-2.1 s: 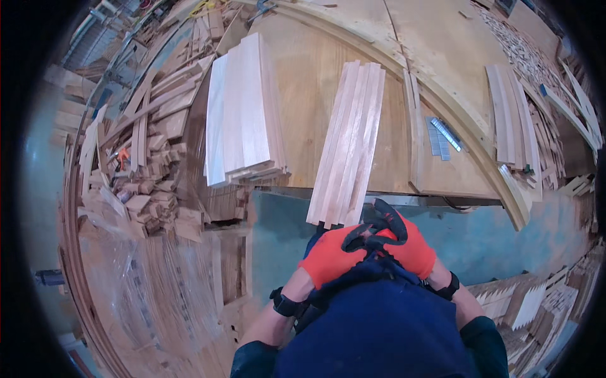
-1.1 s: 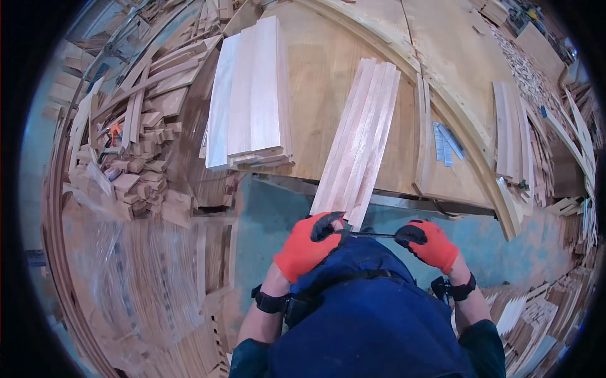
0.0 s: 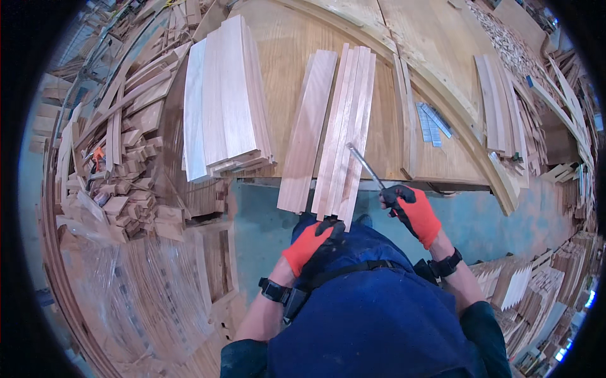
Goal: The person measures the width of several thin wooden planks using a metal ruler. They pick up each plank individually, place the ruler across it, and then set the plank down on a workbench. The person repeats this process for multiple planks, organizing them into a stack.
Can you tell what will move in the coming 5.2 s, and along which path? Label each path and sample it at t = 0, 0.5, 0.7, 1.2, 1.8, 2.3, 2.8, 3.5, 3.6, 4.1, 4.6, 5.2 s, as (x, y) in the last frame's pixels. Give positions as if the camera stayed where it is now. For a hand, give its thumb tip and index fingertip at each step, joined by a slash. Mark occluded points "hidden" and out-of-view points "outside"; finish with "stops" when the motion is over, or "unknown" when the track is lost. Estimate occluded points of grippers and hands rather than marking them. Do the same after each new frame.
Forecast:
red tape measure: (391, 198) (389, 168) (396, 172) stops
pair of narrow wooden strips: (360, 137) (370, 139) (373, 140) stops
left hand: (335, 229)/(340, 231) (362, 221)/(372, 222) (372, 223)/(377, 223) (360, 217)/(349, 193) (357, 176)/(364, 166) (354, 175)/(366, 164) stops
right hand: (390, 196)/(384, 198) (389, 172)/(385, 171) (396, 174)/(391, 175) (392, 175)/(387, 174) stops

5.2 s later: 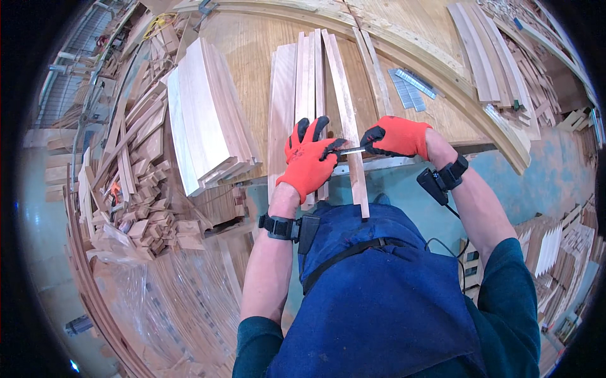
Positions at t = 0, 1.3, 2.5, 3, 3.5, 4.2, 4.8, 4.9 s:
red tape measure: (371, 146) (372, 145) (440, 110) (432, 116) stops
flat pale wooden plank: (281, 115) (281, 115) (282, 120) (292, 117) (299, 115) (291, 110) stops
pair of narrow wooden strips: (348, 120) (348, 120) (348, 120) (348, 120) (337, 116) (331, 110) stops
right hand: (374, 148)/(368, 147) (373, 149)/(369, 149) (438, 106)/(434, 105) (401, 129)/(404, 115) (339, 155)/(348, 140) (499, 114)/(503, 110) (477, 86)/(489, 73) (462, 85)/(469, 70)

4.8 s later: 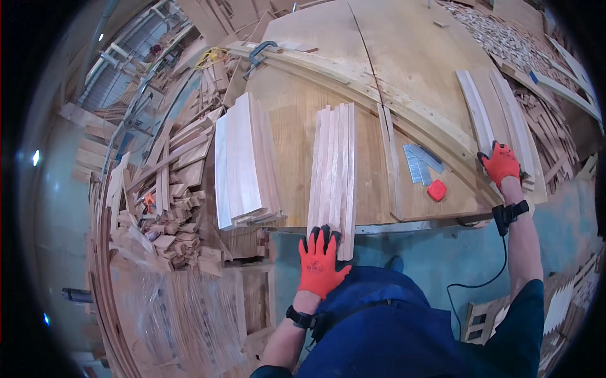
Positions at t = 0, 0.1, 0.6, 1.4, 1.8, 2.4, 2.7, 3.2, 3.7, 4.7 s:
bundle of thin wooden strips: (332, 175) (332, 175) (335, 175) (330, 175) (333, 170) (336, 166) (335, 173) (330, 173) (337, 164) (432, 89)
pair of narrow wooden strips: (349, 180) (349, 180) (350, 179) (350, 180) (352, 176) (355, 170) (353, 177) (349, 177) (354, 164) hidden
left hand: (347, 267)/(336, 236) (342, 267)/(334, 240) (337, 258)/(335, 235) (332, 246)/(326, 223) (336, 241)/(330, 222) (344, 237)/(335, 220) (312, 240)/(292, 214) (305, 240)/(280, 216) (336, 240)/(327, 217) (275, 223)/(247, 194)
right hand: (484, 156)/(497, 142) (467, 158)/(476, 142) (360, 238)/(366, 226) (349, 245)/(355, 218) (345, 243)/(356, 215) (351, 239)/(359, 210) (352, 241)/(357, 210) (334, 212)/(363, 180) (326, 207)/(361, 170) (425, 83)/(445, 79)

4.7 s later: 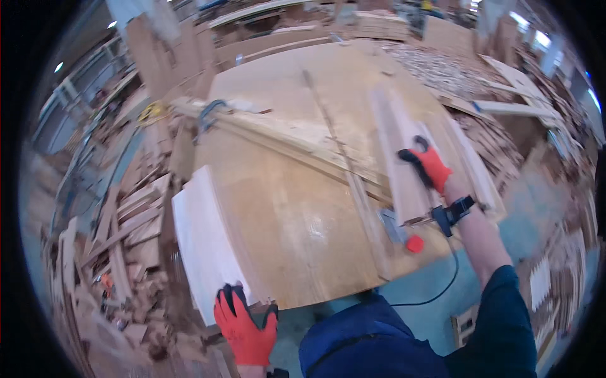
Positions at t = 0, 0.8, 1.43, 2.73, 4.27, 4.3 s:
red tape measure: (414, 244) (414, 244) (414, 244) (414, 244) (352, 284) (351, 286)
bundle of thin wooden strips: (404, 156) (403, 128) (398, 136) stops
pair of pale wooden planks: hidden (211, 233) (319, 238) (318, 247) stops
left hand: (273, 316)/(235, 293) (242, 290)/(223, 280) (339, 304)/(319, 290) (323, 298)/(312, 285) (339, 297)/(344, 285) (338, 297)/(344, 287)
right hand: (399, 152)/(410, 141) (412, 144)/(411, 133) (419, 251)/(422, 230) (327, 270)/(333, 265) (356, 292)/(342, 283) (354, 295)/(339, 285)

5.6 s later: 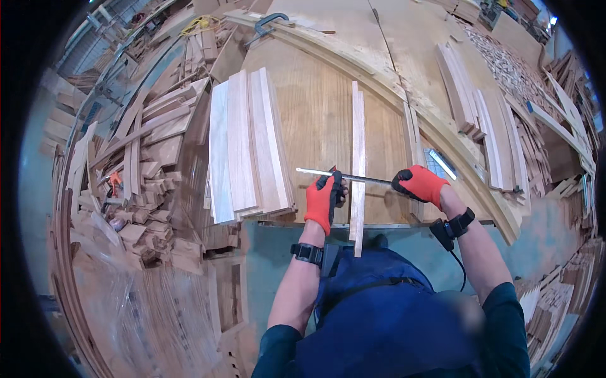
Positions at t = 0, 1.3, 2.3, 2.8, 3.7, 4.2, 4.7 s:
red tape measure: (401, 183) (382, 180) (379, 182) (378, 181) (379, 181) (455, 174) (456, 188)
pair of pale wooden planks: (358, 165) (358, 165) (358, 165) (358, 165) (358, 165) (357, 166) (274, 135)
left hand: (335, 174)/(339, 177) (339, 180)/(345, 185) (343, 182)/(348, 188) (343, 182)/(347, 189) (343, 182)/(347, 185) (362, 202)/(343, 186) (274, 153)/(268, 150)
right hand: (397, 185)/(397, 186) (382, 183)/(380, 187) (378, 184)/(374, 188) (378, 184)/(371, 186) (378, 183)/(371, 185) (454, 178)/(455, 167) (420, 180)/(421, 161)

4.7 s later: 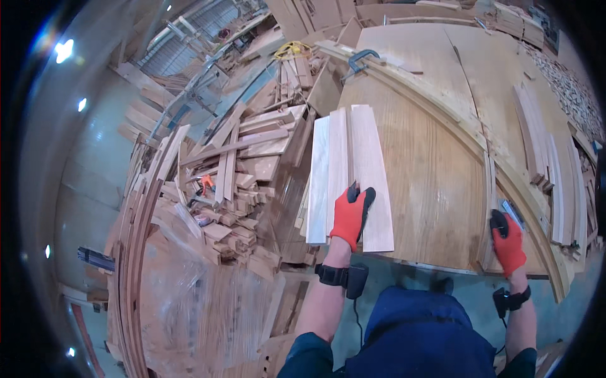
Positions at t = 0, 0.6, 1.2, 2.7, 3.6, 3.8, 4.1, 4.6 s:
red tape measure: (522, 240) (519, 258) (519, 258) (519, 258) (519, 258) (519, 258) (519, 258) hidden
pair of pale wooden planks: (372, 175) (367, 177) (347, 180) (314, 182) hidden hidden hidden hidden
left hand: (370, 192)/(365, 187) (332, 207)/(310, 196) (335, 206)/(320, 194) (332, 207)/(301, 191) (384, 201)/(370, 167) (484, 201)/(476, 166) (555, 220)/(544, 196) (551, 208)/(546, 207)
right hand: (491, 230)/(494, 212) (372, 208)/(387, 183) (362, 205)/(371, 184) (355, 193)/(372, 197) (539, 243)/(541, 238) (582, 240)/(584, 238) (578, 226)/(580, 226) (578, 220)/(574, 214)

